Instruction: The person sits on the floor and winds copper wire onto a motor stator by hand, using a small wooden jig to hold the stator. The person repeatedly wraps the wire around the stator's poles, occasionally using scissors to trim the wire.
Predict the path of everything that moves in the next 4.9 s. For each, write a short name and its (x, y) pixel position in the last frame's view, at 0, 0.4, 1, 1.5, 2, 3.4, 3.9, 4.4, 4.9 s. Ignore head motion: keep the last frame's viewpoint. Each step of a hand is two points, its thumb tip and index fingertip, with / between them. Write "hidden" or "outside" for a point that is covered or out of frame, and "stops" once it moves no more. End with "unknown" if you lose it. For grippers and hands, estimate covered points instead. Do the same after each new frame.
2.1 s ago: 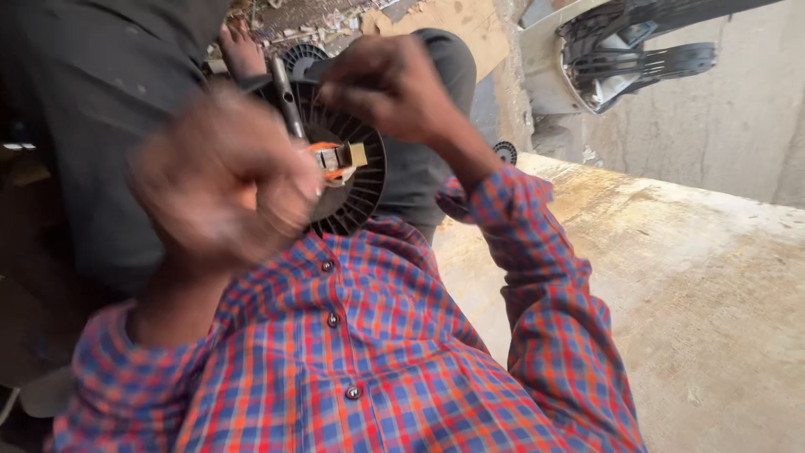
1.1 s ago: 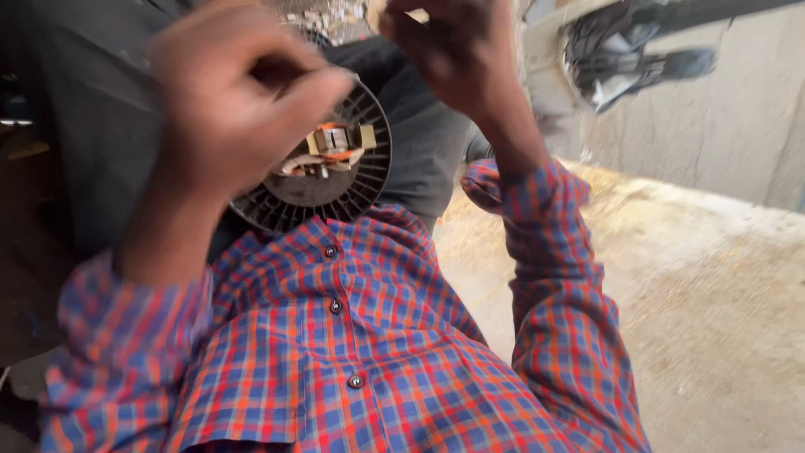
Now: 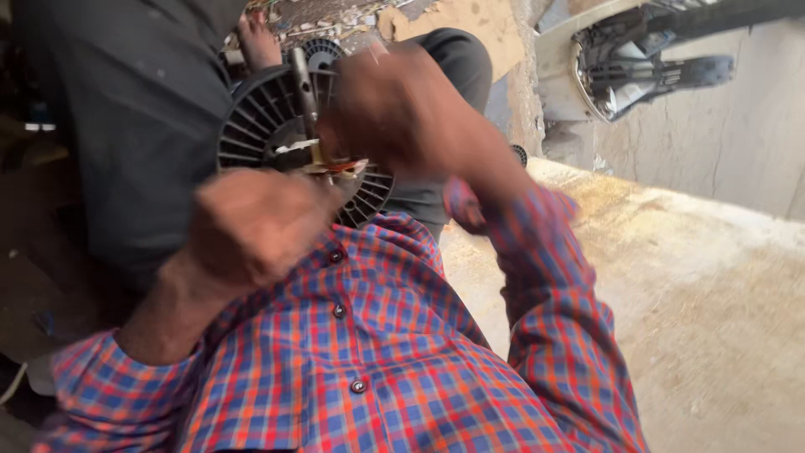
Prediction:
motor stator with metal shaft: (320, 156) (329, 149) (337, 160) (323, 150) (325, 138) (317, 149) (327, 152) stops
thin copper wire: (342, 166) (343, 159) (348, 146) (327, 133) (341, 147) (344, 157) (356, 157) (340, 131) (340, 136)
left hand: (327, 205)/(317, 183) (370, 124)/(364, 99) (338, 189)/(330, 186) (317, 160)/(273, 107) (352, 86)/(328, 79) (330, 96)/(320, 82) (349, 98)/(318, 88) (330, 199)/(321, 187) (336, 159)/(325, 141)
right hand: (347, 152)/(336, 136) (382, 203)/(370, 195) (354, 125)/(365, 106) (326, 60)/(336, 49) (376, 76)/(376, 67) (392, 253)/(373, 239) (387, 60)/(391, 57) (351, 88)/(339, 82) (387, 232)/(362, 217)

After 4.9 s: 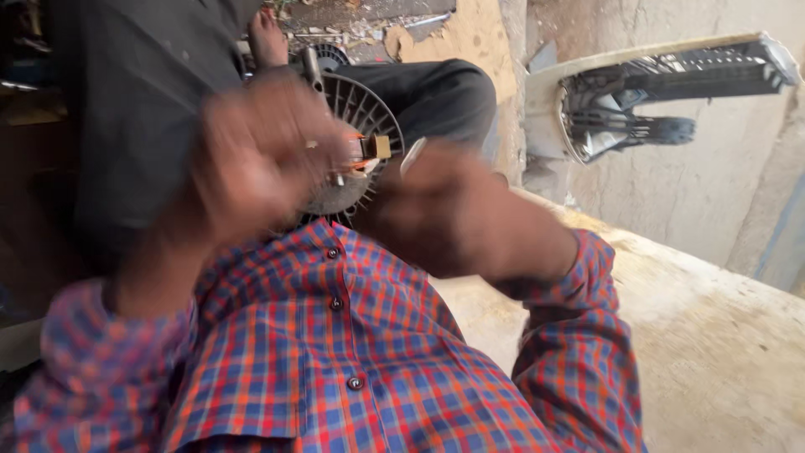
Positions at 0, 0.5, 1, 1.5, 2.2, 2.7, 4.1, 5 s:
motor stator with metal shaft: (357, 151) (340, 149) (340, 151) (353, 151) (353, 151) (353, 151) (353, 151) (339, 153)
thin copper wire: (357, 136) (351, 132) (352, 135) (359, 163) (350, 133) (352, 163) (355, 130) (358, 134)
left hand: (346, 158)/(338, 139) (332, 190)/(328, 169) (349, 199)/(333, 198) (365, 114)/(340, 100) (324, 147)/(309, 147) (329, 193)/(332, 186) (327, 154)/(313, 146) (382, 117)/(373, 93)
right hand: (389, 236)/(369, 217) (431, 102)/(432, 99) (403, 50)/(404, 45) (438, 18)/(441, 17) (378, 68)/(381, 59) (363, 137)/(340, 109) (349, 74)/(358, 53) (399, 190)/(383, 179)

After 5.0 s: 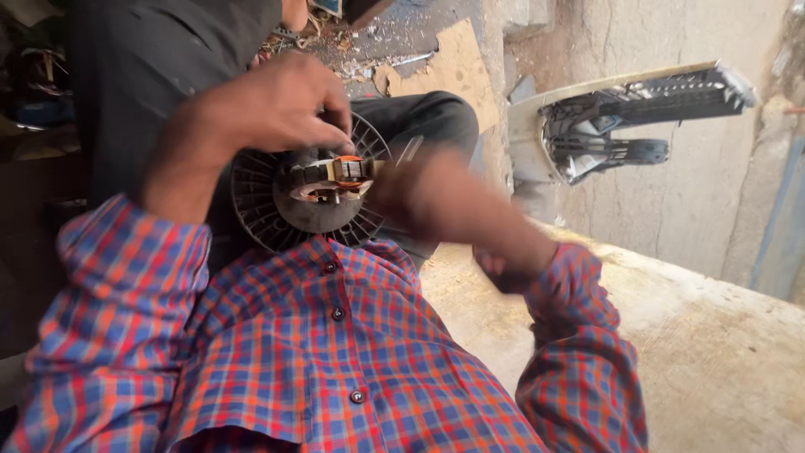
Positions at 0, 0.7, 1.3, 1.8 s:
left hand: (373, 140)/(363, 119) (369, 145)/(369, 129) (368, 144)/(357, 122) (349, 217)/(350, 191)
right hand: (391, 211)/(375, 200) (376, 235)/(367, 228) (405, 187)/(391, 177) (369, 227)/(364, 209)

